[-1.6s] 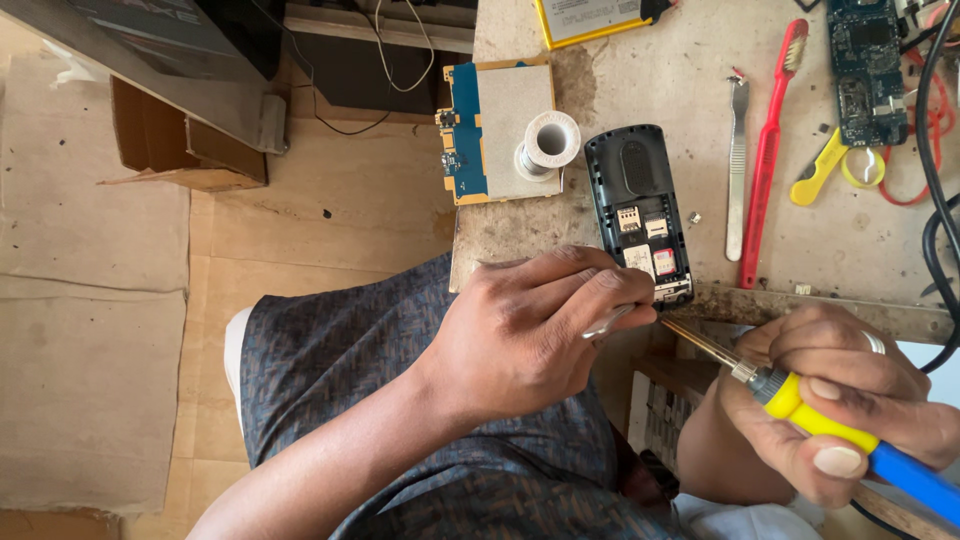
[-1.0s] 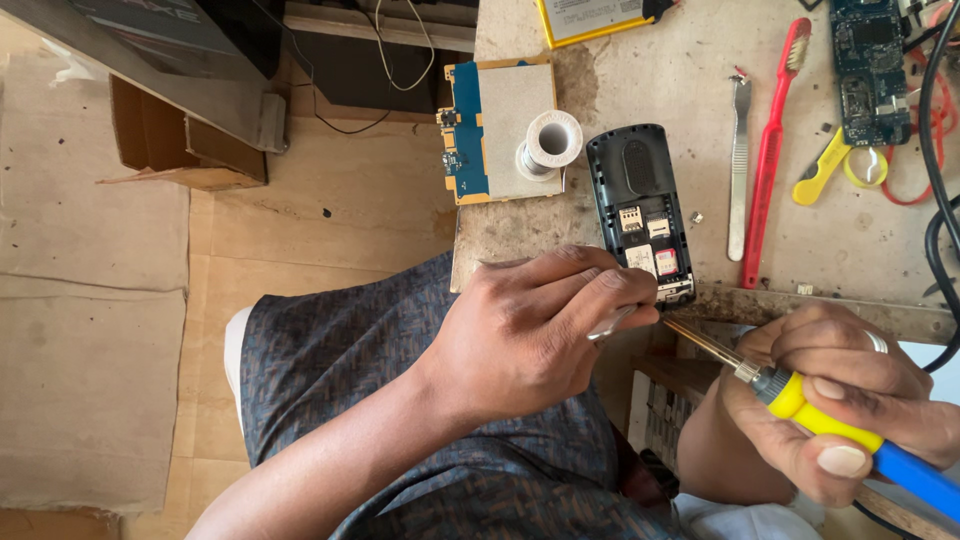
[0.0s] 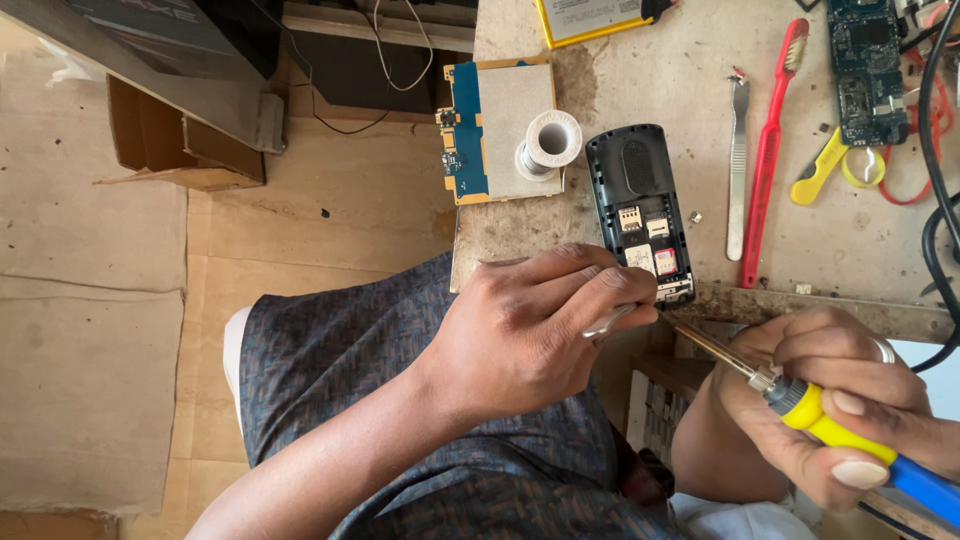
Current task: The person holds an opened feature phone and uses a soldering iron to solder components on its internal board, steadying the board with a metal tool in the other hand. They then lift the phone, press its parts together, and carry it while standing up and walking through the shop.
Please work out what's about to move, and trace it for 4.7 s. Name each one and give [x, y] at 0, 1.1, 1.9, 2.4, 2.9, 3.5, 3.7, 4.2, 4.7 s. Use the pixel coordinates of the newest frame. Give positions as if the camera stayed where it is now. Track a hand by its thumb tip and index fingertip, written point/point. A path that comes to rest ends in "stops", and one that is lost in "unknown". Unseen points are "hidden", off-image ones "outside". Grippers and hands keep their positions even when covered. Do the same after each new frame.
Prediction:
blue and yellow soldering iron: [828, 424] [830, 418] [832, 418] [835, 418] [889, 390] outside outside hidden hidden
metal tweezers: [610, 321] [606, 311] [608, 313] [608, 314] [604, 316] [608, 288] [568, 339] outside outside
left hand: [609, 315]/[633, 293] [611, 317]/[638, 309] [629, 318]/[640, 305] [627, 320]/[641, 304] [637, 321]/[640, 315] [650, 321]/[638, 318] [641, 381]/[638, 371] outside [149, 535]/outside
right hand: [870, 494]/[843, 395] [896, 487]/[877, 409] [916, 489]/[896, 409] [920, 484]/[902, 407] outside/[957, 386] outside outside unknown

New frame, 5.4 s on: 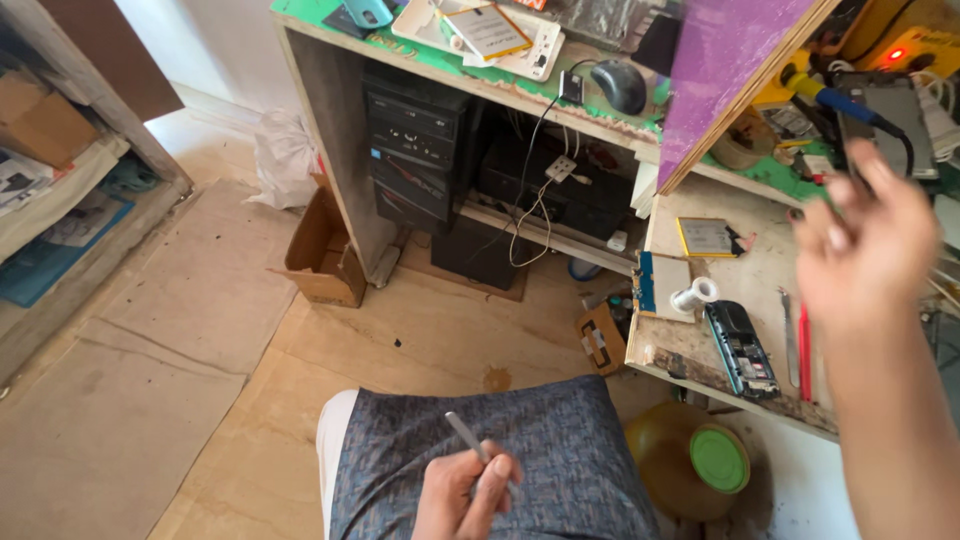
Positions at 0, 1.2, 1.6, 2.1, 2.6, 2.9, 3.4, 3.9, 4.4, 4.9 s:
black feature phone with open back: [741, 349] [741, 349] [741, 349] [741, 349] [741, 349] [741, 349] [741, 349] [737, 347] [788, 312] [731, 445]
metal tweezers: [482, 451] outside outside [342, 524] [412, 471] [446, 445] hidden hidden hidden hidden
left hand: [500, 458]/[510, 487] [492, 443]/[488, 453] [438, 434]/[436, 436] [426, 424]/[422, 434] [426, 414]/[425, 418] [432, 419]/[420, 422] [531, 419]/[530, 427] [549, 423]/[550, 431] [590, 444]/[596, 448] [622, 415]/[646, 374]
right hand: [882, 161]/[852, 156] [439, 537]/outside [347, 530]/[346, 527] [330, 514]/[332, 516] [332, 507]/[336, 509] [425, 450]/[438, 449] [720, 407]/[753, 382] [744, 407]/[752, 367] [829, 331]/[832, 319] [746, 460]/[766, 446]

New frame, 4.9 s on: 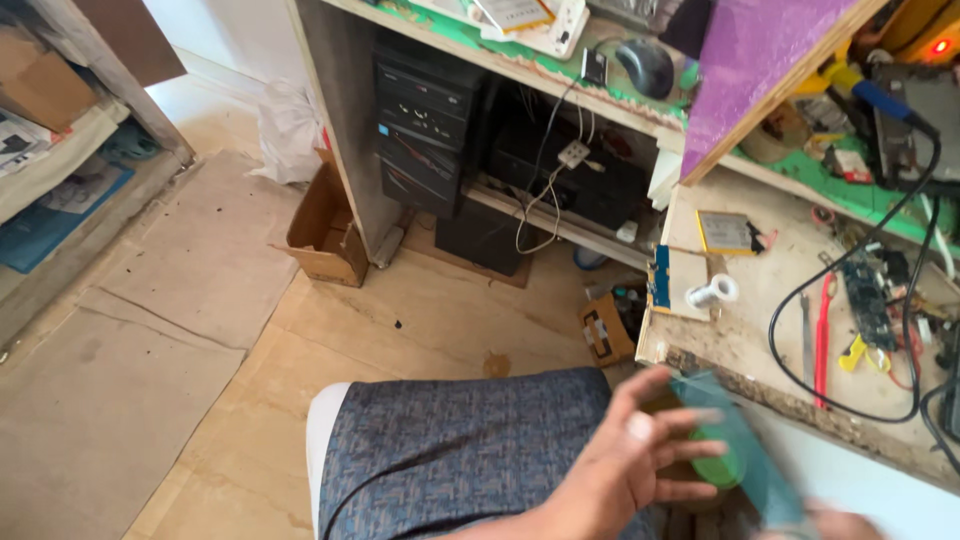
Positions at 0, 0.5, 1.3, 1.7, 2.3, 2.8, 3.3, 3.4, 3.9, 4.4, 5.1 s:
black feature phone with open back: [742, 450] [458, 437] [417, 441] [372, 441] [359, 334] [291, 254] [177, 225] [134, 216] outside outside outside
metal tweezers: hidden [761, 432] [784, 340] stops
left hand: [639, 419]/[663, 376] [420, 385]/[469, 364] [355, 392]/[439, 373] [328, 396]/[382, 390] [306, 282]/[388, 272] [220, 201]/[331, 181] [31, 96]/[254, 108] outside/[225, 97] outside/[39, 7] outside outside
right hand: [760, 468]/[783, 455] [727, 407]/[718, 411] [637, 393]/[638, 384] [549, 457]/[550, 449] [380, 388]/[381, 380] [396, 342]/[399, 335] [522, 402]/[523, 387] [519, 401]/[521, 387] [433, 388]/[449, 373] [273, 99]/[327, 119] outside

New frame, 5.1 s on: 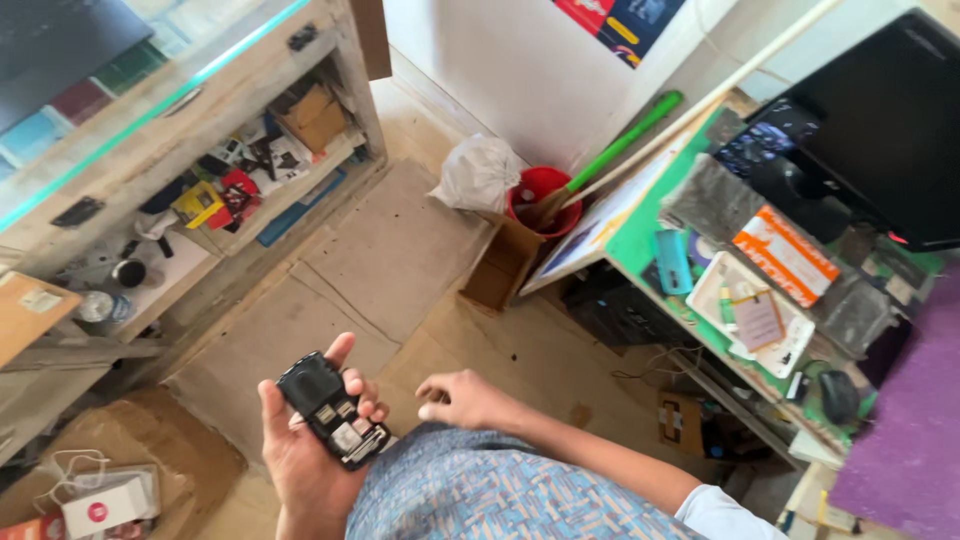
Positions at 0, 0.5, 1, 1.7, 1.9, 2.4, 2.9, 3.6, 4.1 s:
black feature phone with open back: [334, 411] outside outside outside outside outside [205, 382] [595, 391] [683, 463]
left hand: [260, 383]/[349, 341] outside outside outside outside outside [147, 344]/[224, 337] [585, 341]/[624, 366] [690, 409]/[718, 445]
right hand: [412, 415]/[410, 390] outside/[184, 501] [51, 369]/outside outside outside outside/[154, 466] outside/[404, 469] outside outside

